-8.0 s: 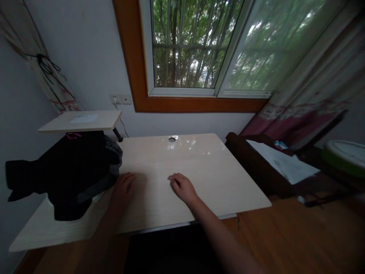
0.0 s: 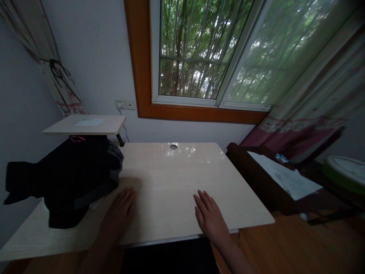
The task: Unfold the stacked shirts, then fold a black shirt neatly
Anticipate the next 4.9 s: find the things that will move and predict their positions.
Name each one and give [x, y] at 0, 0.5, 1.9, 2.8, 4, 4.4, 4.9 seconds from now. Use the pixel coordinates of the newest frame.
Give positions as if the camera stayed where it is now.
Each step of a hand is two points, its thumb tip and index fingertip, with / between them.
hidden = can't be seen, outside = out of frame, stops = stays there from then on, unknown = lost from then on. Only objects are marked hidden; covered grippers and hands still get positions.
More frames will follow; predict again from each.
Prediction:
left hand: [133, 205]/[136, 193] [132, 204]/[136, 193] [133, 204]/[136, 193] [134, 205]/[137, 191] [163, 194]/[164, 178] stops
right hand: [198, 209]/[194, 196] [196, 199]/[192, 189] [197, 198]/[193, 188] [196, 197]/[192, 186] [168, 195]/[166, 177] unknown

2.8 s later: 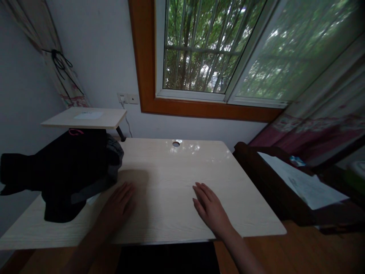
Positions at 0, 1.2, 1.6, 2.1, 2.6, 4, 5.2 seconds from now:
left hand: [132, 203]/[135, 188] [163, 194]/[164, 177] stops
right hand: [197, 200]/[194, 187] [168, 195]/[166, 176] unknown

